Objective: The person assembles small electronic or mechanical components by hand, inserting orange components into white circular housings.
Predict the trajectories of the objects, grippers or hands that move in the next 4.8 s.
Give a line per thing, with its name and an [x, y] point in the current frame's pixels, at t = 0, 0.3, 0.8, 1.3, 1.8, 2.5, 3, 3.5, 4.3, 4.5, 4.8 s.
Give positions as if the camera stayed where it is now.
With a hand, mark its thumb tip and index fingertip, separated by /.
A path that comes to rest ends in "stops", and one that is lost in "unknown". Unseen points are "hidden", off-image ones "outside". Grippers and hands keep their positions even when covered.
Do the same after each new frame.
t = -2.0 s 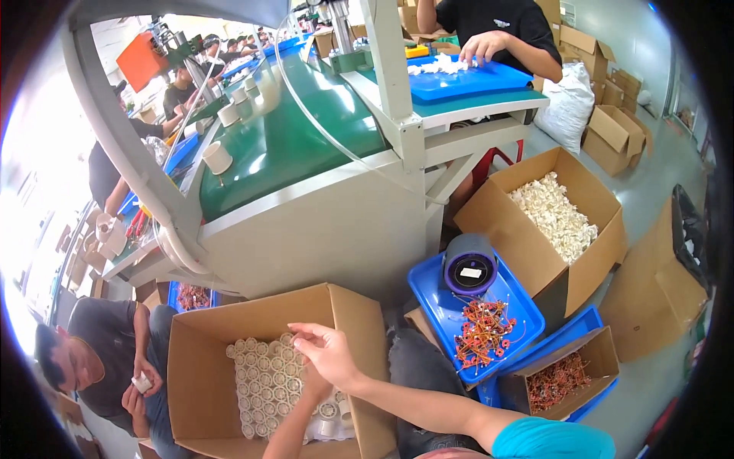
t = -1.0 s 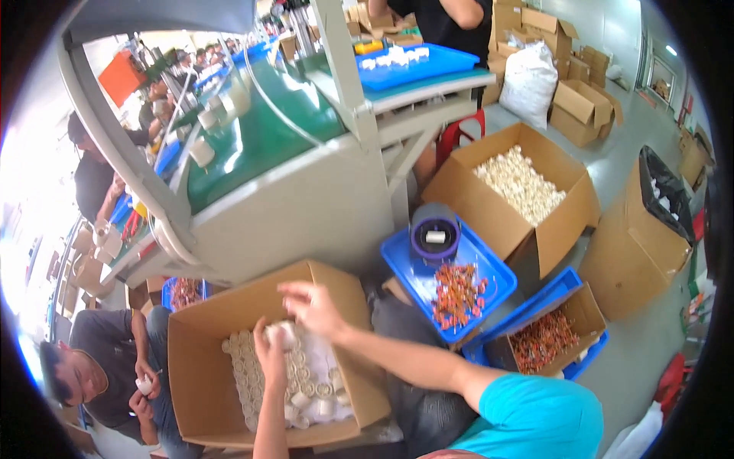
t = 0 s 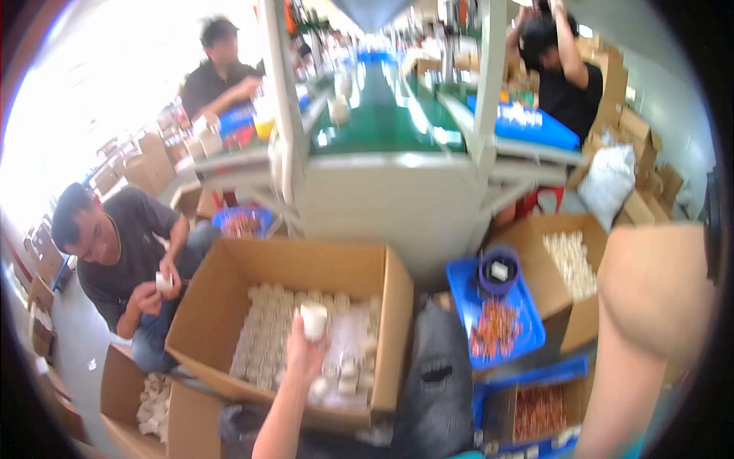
white circular housing: [313, 320] [311, 303] [322, 319] [320, 320] [345, 311] [293, 302] [293, 289] [281, 294] [307, 303] stops
orange wired component: hidden hidden hidden [490, 297] [516, 267] [315, 283] [326, 269] [306, 280] [305, 294] stops
left hand: [297, 316]/[313, 313] [297, 311]/[312, 306] [318, 318]/[323, 314] [323, 316]/[325, 310] [364, 315]/[362, 307] [316, 315]/[302, 303] [311, 290]/[291, 273] [299, 294]/[279, 275] [311, 310]/[303, 285] [320, 315]/[312, 289] [321, 311]/[307, 285]
right hand: [518, 109]/[488, 86] [531, 184]/[515, 164] [486, 311]/[482, 308] [497, 289]/[500, 286] [517, 266]/[519, 257] [324, 287]/[318, 281] [337, 271]/[332, 262] [327, 288]/[322, 275] [318, 305]/[311, 295] [318, 304]/[312, 293] [325, 302]/[315, 294]

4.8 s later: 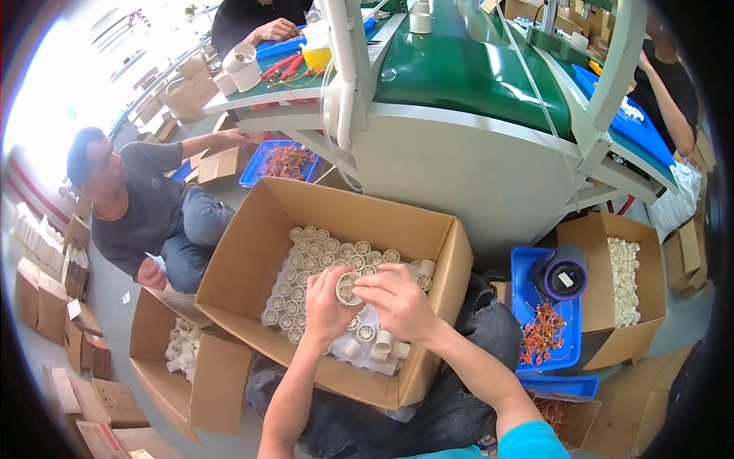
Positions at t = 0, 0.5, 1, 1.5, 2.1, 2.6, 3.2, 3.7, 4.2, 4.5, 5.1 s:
white circular housing: [351, 288] [357, 293] [361, 298] [362, 296] [358, 298] [356, 300] [380, 206] [394, 52] [413, 44] stops
left hand: [363, 298]/[351, 270] [367, 299]/[356, 274] [370, 304]/[361, 279] [372, 300]/[360, 279] [365, 301]/[355, 281] [363, 303]/[356, 284] [400, 219]/[380, 180] [415, 62]/[381, 29] [382, 285]/[386, 266] [393, 274]/[389, 255] [378, 256]/[377, 251]
right hand: [369, 300]/[359, 292] [370, 300]/[362, 291] [366, 305]/[359, 298] [364, 303]/[359, 293] [358, 299]/[353, 292] [358, 302]/[353, 297] [429, 228]/[427, 215] [417, 240]/[419, 223] [456, 222]/[456, 206] [440, 233]/[441, 216] [459, 221]/[460, 204]

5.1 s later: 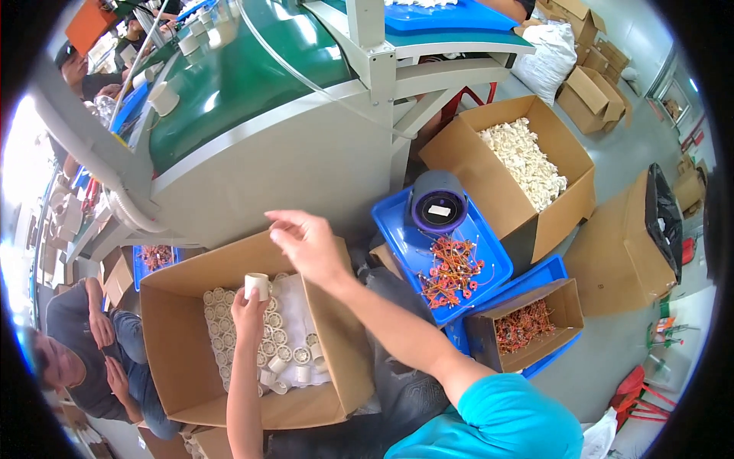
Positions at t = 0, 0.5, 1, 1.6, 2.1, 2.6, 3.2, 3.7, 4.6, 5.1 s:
white circular housing: [256, 287] [273, 336] [278, 338] [260, 357] [214, 361] [253, 362] [230, 348] [231, 349] [253, 349] [253, 348]
orange wired component: hidden hidden [436, 248] [314, 287] [233, 331] [247, 324] [231, 311] [231, 344] hidden hidden
left hand: [254, 292]/[252, 286] [277, 343]/[275, 321] [290, 342]/[281, 320] [290, 371]/[266, 331] [231, 369]/[228, 350] [276, 376]/[260, 360] [249, 344]/[222, 332] [249, 344]/[225, 332] [266, 346]/[245, 336] [260, 345]/[242, 336]
right hand: [273, 234]/[267, 216] [415, 263]/[418, 255] [445, 248]/[440, 238] [319, 262]/[310, 253] [244, 331]/[226, 321] [249, 317]/[242, 312] [248, 306]/[241, 296] [242, 340]/[229, 334] [255, 356]/[244, 351] [253, 354]/[245, 350]

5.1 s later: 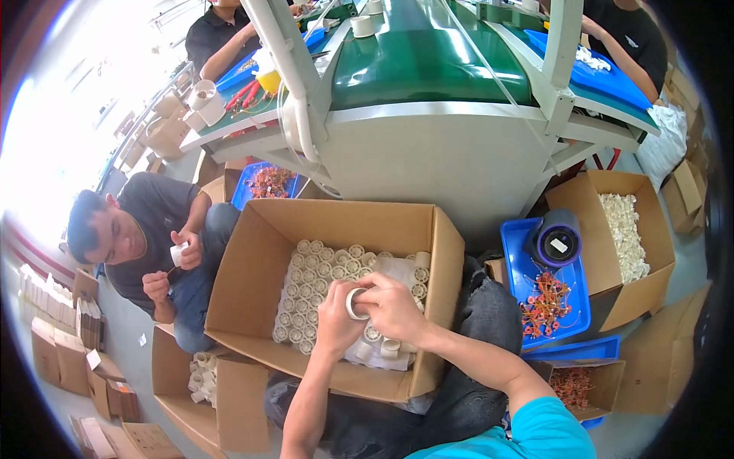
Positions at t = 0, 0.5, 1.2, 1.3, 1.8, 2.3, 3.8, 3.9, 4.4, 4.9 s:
white circular housing: [359, 303] [355, 302] [352, 53] [339, 51] [346, 46] [354, 41] stops
white circular housing: hidden hidden hidden hidden hidden hidden [357, 298] [343, 304] [328, 319] [322, 300]
orange wired component: hidden hidden hidden hidden hidden hidden [443, 276] [387, 285] [356, 284] [351, 291]
left hand: [367, 302]/[359, 286] [367, 301]/[357, 284] [367, 64]/[343, 42] [365, 56]/[337, 34] [393, 316]/[387, 303] [388, 331]/[376, 315] [384, 311]/[377, 289] [368, 314]/[358, 290] [348, 331]/[333, 299] [343, 296]/[317, 282]
right hand: [361, 307]/[353, 301] [358, 305]/[352, 300] [391, 248]/[389, 228] [403, 240]/[403, 218] [437, 217]/[436, 198] [413, 225]/[413, 205] [470, 268]/[466, 258] [404, 275]/[398, 268] [368, 283]/[362, 271] [368, 294]/[365, 283]

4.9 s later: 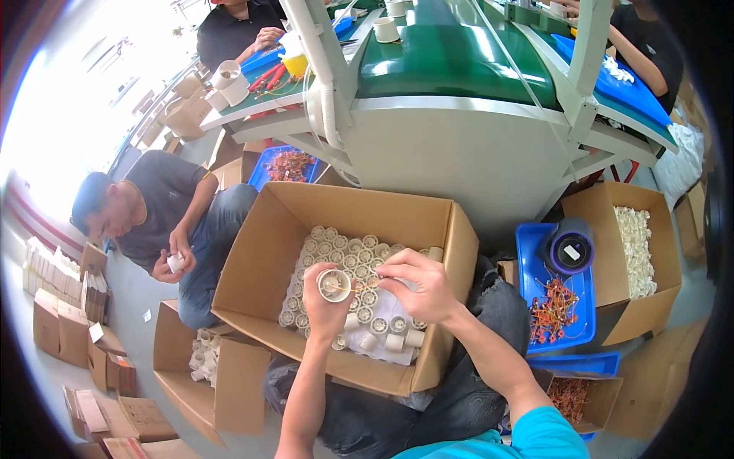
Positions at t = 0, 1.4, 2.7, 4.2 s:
white circular housing: [334, 286] [365, 298] [365, 298] hidden
left hand: [356, 283]/[331, 267] [375, 299]/[368, 280] [372, 299]/[365, 281] [401, 317]/[406, 296]
right hand: [382, 283]/[380, 271] [368, 304]/[364, 296] unknown

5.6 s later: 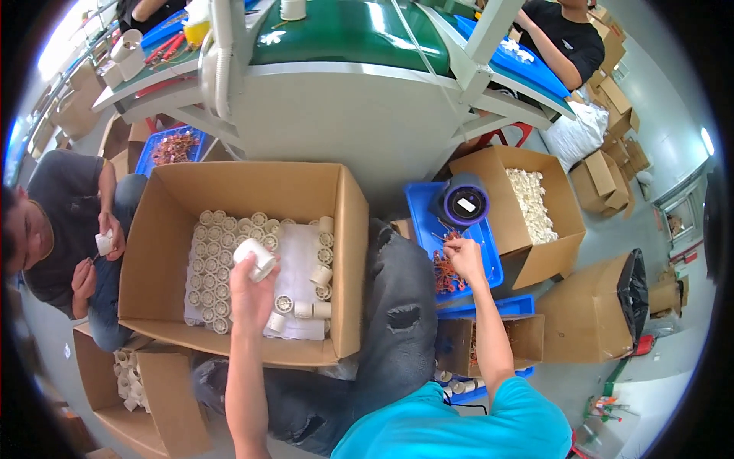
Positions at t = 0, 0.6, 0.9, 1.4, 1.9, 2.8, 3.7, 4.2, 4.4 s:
white circular housing: [255, 259] [278, 261] [282, 259] [284, 264] [232, 282] [230, 264] [244, 268] [268, 273] [269, 271]
orange wired component: [447, 238] [477, 229] [496, 230] [327, 230] [267, 265] [283, 242] [264, 263] hidden hidden
left hand: [250, 256]/[255, 242] [283, 255]/[281, 246] [281, 254]/[288, 248] [307, 281]/[298, 237] [256, 294]/[244, 275] [245, 260]/[219, 243] [258, 269]/[240, 248] [284, 277]/[270, 253] [283, 274]/[270, 252]
right hand: [447, 248]/[447, 243] [474, 236]/[475, 228] [500, 231]/[501, 224] [347, 232]/[339, 224] [279, 269]/[271, 262] [293, 241]/[292, 228] [273, 269]/[270, 255] [273, 277]/[266, 267] [273, 275]/[267, 265]

